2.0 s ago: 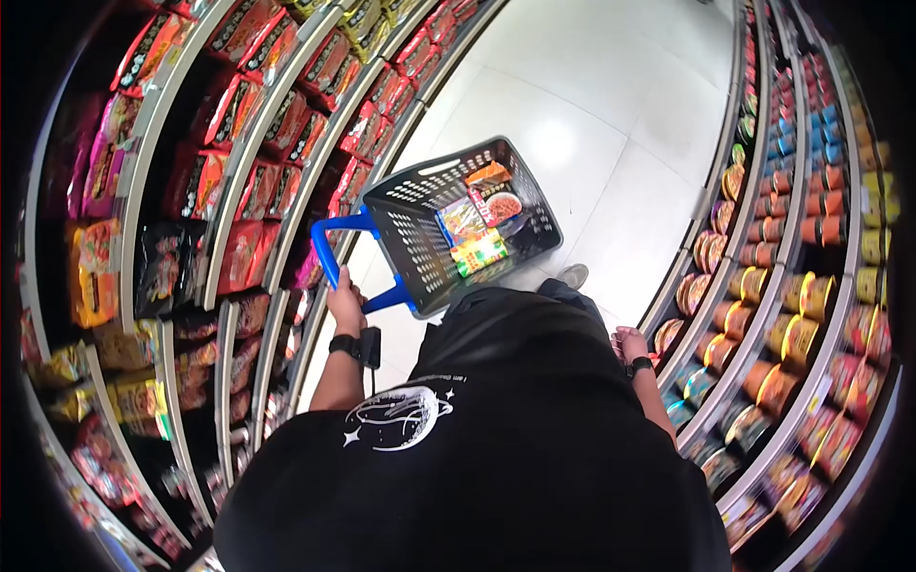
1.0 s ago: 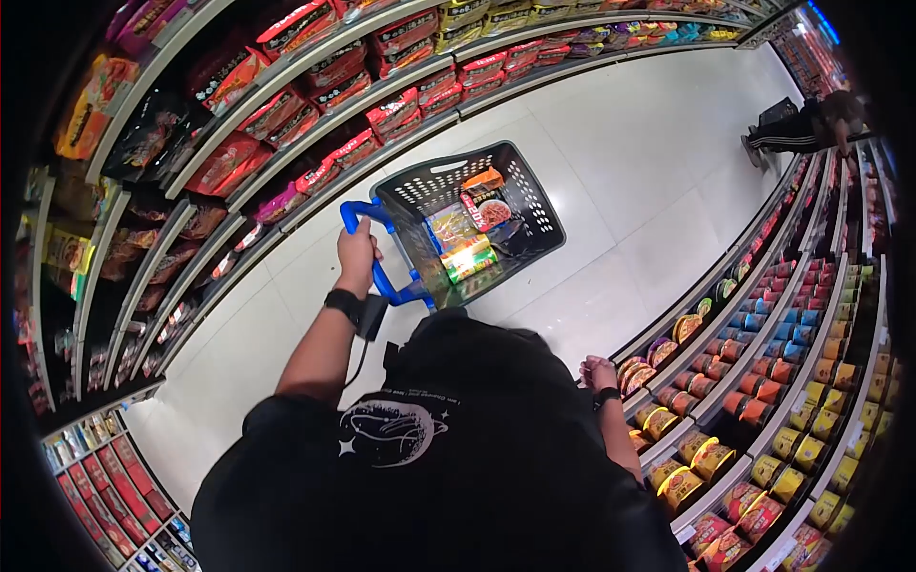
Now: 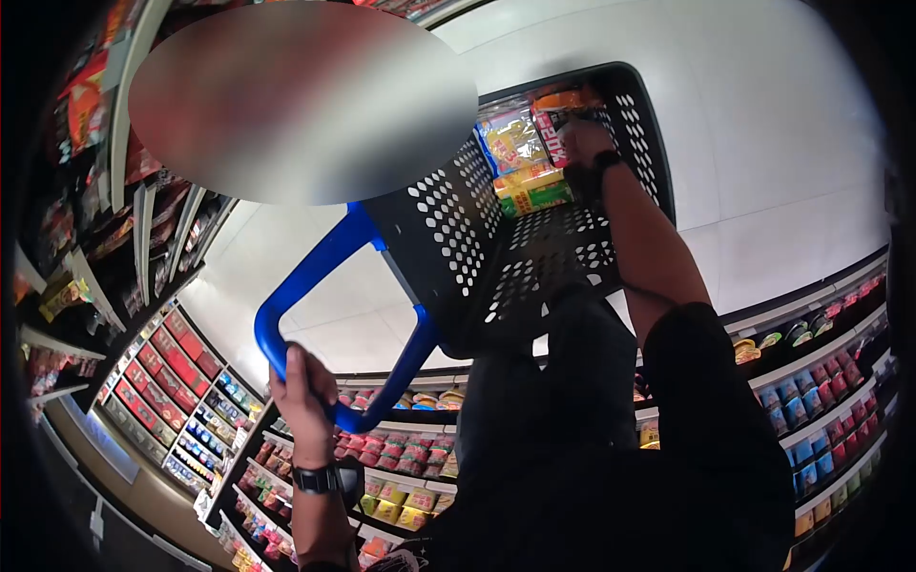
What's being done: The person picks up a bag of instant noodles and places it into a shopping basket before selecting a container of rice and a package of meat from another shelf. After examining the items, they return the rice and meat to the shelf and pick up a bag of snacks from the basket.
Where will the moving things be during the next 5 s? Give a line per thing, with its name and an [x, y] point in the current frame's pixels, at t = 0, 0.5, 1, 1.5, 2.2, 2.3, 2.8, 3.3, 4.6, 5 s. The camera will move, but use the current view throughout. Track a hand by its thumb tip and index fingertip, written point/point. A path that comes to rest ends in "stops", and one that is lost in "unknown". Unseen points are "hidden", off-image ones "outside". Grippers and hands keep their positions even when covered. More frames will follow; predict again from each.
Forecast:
black shopping basket with blue handle: [515, 214] [529, 203] [527, 160] stops
orange instant noodle bag: [567, 100] [576, 128] [672, 542] outside hidden hidden hidden hidden hidden hidden
left hand: [292, 347]/[306, 361] [299, 339]/[315, 354] [411, 469]/[377, 437] outside unknown
right hand: [565, 140]/[572, 137] [584, 137]/[586, 130] [692, 517]/[703, 489] [744, 565]/[763, 538] unknown

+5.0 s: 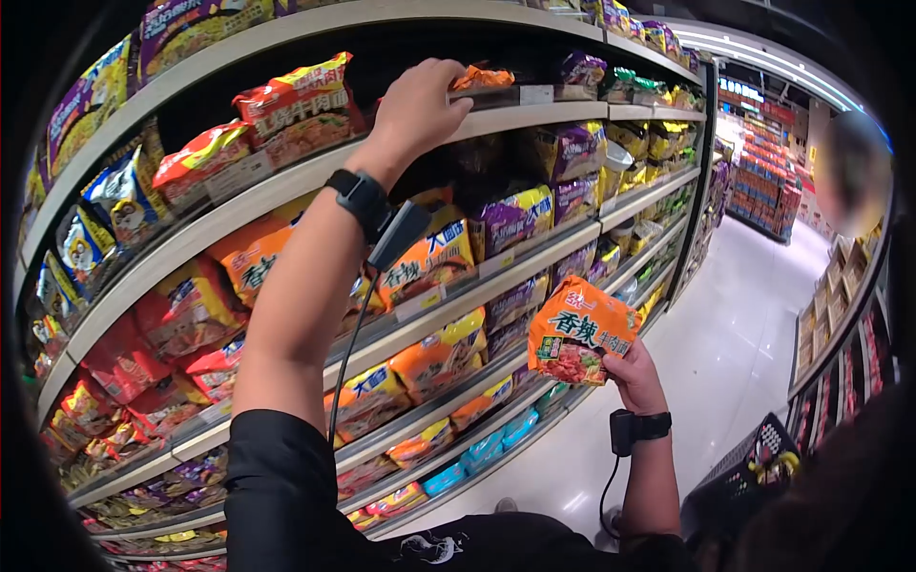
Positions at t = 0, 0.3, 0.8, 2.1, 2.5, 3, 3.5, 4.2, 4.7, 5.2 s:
orange instant noodle bag: [581, 332] [613, 237] [590, 79] [494, 66] [492, 71] [489, 69] [495, 69] [492, 71] [495, 70] [522, 57]
orange instant noodle bag: [484, 79] [484, 79] [500, 73] [448, 81] [455, 67] [443, 72] [455, 71] [462, 76] [459, 67] [459, 67]
red instant noodle bag: [424, 98] [424, 98] [424, 98] [424, 98] [424, 98] [424, 98] [424, 98] [424, 98] [423, 101] [399, 80]
left hand: [464, 101]/[458, 73] [440, 67]/[448, 51] [493, 73]/[480, 49] [441, 52]/[438, 50] [438, 48]/[436, 39] [425, 59]/[415, 59] [437, 58]/[438, 56] [450, 61]/[437, 48] [434, 93]/[416, 93] [400, 51]/[383, 57]
right hand: [608, 358]/[607, 333] [636, 253]/[632, 232] [621, 94]/[613, 76] [530, 66]/[524, 56] [521, 76]/[522, 79] [521, 75]/[517, 73] [524, 65]/[524, 65] [527, 63]/[531, 64] [529, 63]/[531, 48] [516, 43]/[507, 38]

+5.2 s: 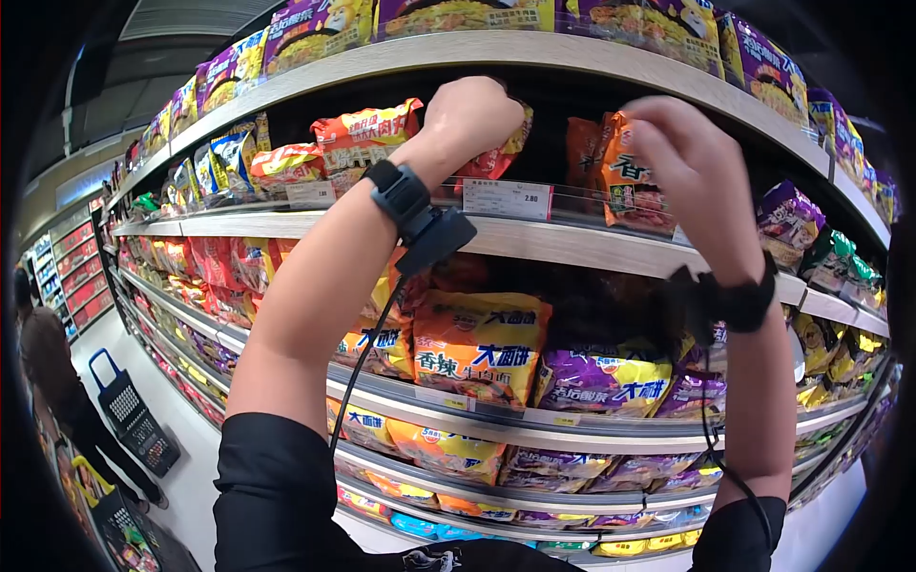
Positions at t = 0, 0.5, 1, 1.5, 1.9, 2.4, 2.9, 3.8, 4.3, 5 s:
red instant noodle bag: [499, 147] [501, 150] [489, 141] [483, 143] [499, 141] [520, 148] [493, 139] [517, 155] [518, 151] [525, 158]
left hand: [506, 109]/[496, 112] [481, 127]/[488, 127] [445, 115]/[455, 94] [512, 110]/[494, 110] [487, 116]/[483, 104] [506, 127]/[518, 91] [499, 118]/[498, 67] [504, 137]/[513, 107] [524, 102]/[523, 89] [482, 145]/[477, 125]
right hand: [642, 126]/[638, 115] [496, 104]/[509, 119] [542, 112]/[532, 98] [520, 78]/[504, 89] [570, 127]/[548, 109] [620, 134]/[605, 98] [523, 140]/[523, 103] [610, 364]/[610, 347] [639, 385]/[638, 372] [626, 423]/[625, 412]

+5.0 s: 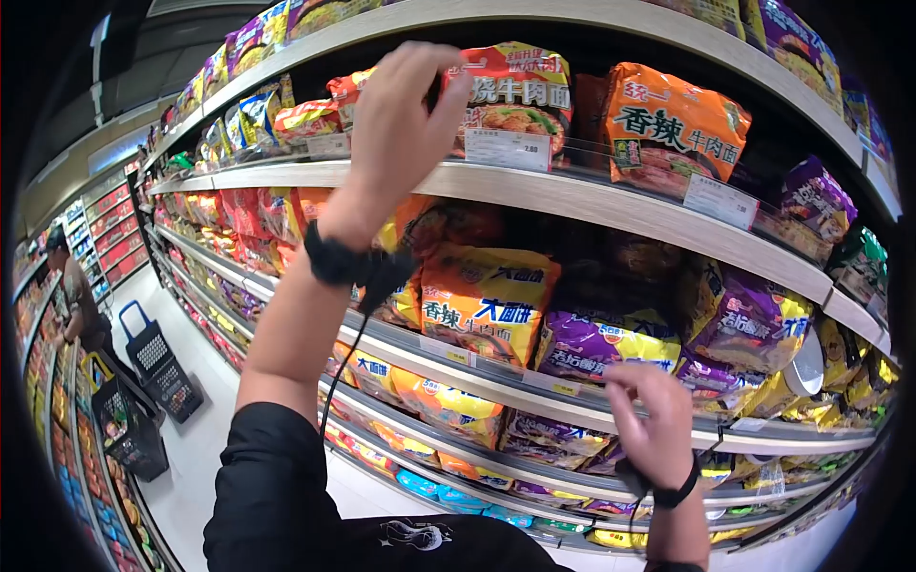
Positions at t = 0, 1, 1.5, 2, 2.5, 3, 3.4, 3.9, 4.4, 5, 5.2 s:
black shopping basket with blue handle: [165, 372] [165, 372] [165, 372] [165, 372] [165, 372] [165, 372] [165, 372] [165, 372] [159, 373] [153, 359] [152, 356]
left hand: [465, 91]/[460, 72] [322, 561]/[324, 563] [292, 571]/outside [189, 523]/[194, 528] [173, 487]/[175, 490] [137, 391]/[139, 393] [143, 369]/[144, 374] [141, 312]/[143, 314] [128, 306]/[127, 309] stops
right hand: [611, 395]/[610, 382] [407, 511]/[409, 509] [378, 507]/[381, 510] [280, 464]/[285, 466] [224, 409]/[227, 412] [206, 377]/[207, 379] [193, 328]/[194, 330] [162, 300]/[164, 303] [162, 303]/[164, 305] [157, 304]/[159, 306] [152, 295]/[154, 297]

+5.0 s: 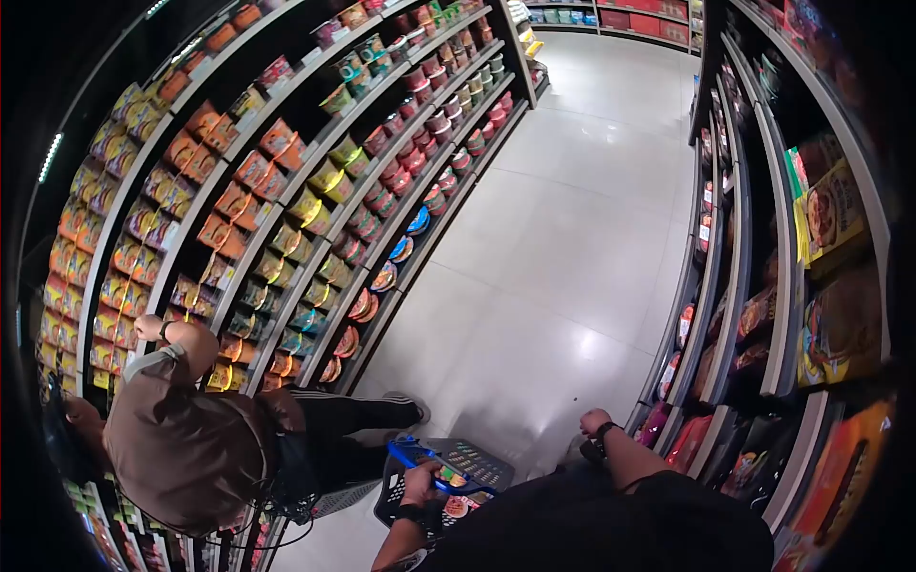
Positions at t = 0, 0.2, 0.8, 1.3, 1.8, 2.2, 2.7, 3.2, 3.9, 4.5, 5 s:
black shopping basket with blue handle: [447, 483] [451, 479] [440, 458] [472, 416] [517, 371] [547, 332] [567, 276] [581, 244] [543, 185] [589, 153] [645, 149]
left hand: [438, 464]/[433, 462] [433, 452]/[426, 451] [440, 389]/[445, 389] [513, 369]/[511, 374] [554, 312]/[551, 315] [527, 257]/[534, 260] [570, 176]/[573, 182] [576, 145]/[578, 150] [566, 86]/[565, 93] [599, 58]/[600, 61] [623, 51]/[621, 57]
right hand: [581, 420]/[580, 424] [597, 389]/[596, 392] [629, 287]/[631, 291] [659, 226]/[659, 228] [638, 176]/[637, 178] [655, 133]/[655, 136] [637, 102]/[636, 106] [613, 69]/[613, 73] [550, 59]/[550, 64] [543, 70]/[543, 74] [552, 68]/[552, 70]

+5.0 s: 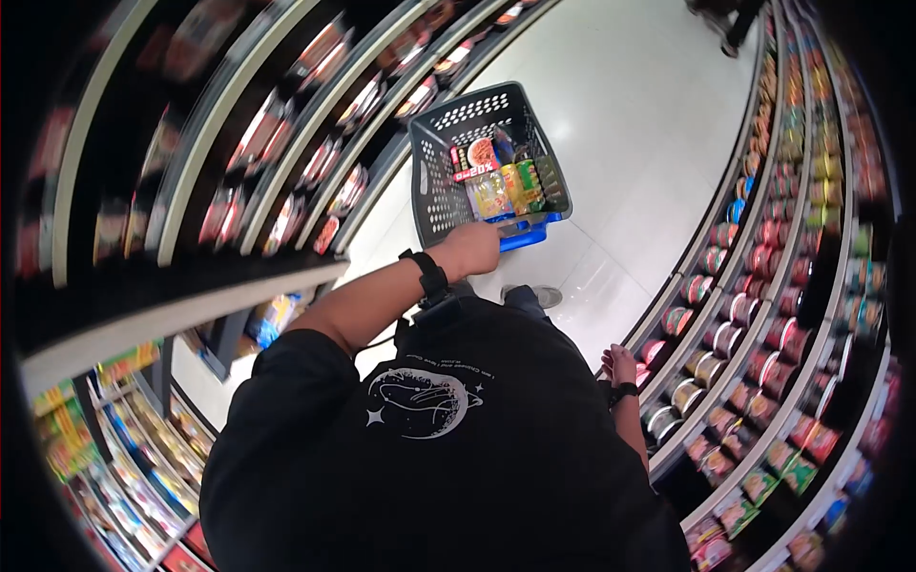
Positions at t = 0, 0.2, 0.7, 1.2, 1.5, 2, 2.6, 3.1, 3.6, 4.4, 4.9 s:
black shopping basket with blue handle: [487, 164] [439, 179] [462, 209] [442, 245] [403, 309] [360, 305] [409, 242] [426, 255] [427, 235] [498, 176] [536, 177]
black and red boxed rice meal: [475, 157] [475, 157] [475, 157] [475, 157] [475, 157] [475, 157] [475, 157] [456, 209] [447, 197] [457, 141] [475, 111]
left hand: [487, 254]/[499, 245] [451, 260]/[466, 249] [413, 265]/[417, 264] [362, 296]/[362, 293] [328, 341]/[323, 322] [332, 339]/[319, 337] [337, 341]/[322, 342] [342, 318]/[326, 331] [349, 315]/[331, 326] [404, 209]/[391, 207] [450, 210]/[424, 171]
right hand: [612, 346]/[609, 346] [599, 321]/[597, 321] [591, 306]/[588, 311] [595, 302]/[599, 309] [578, 281]/[578, 282] [515, 269]/[523, 274] [461, 244]/[463, 242] [463, 220]/[465, 225] [457, 204]/[455, 210] [491, 169]/[491, 136] [511, 155]/[524, 103]

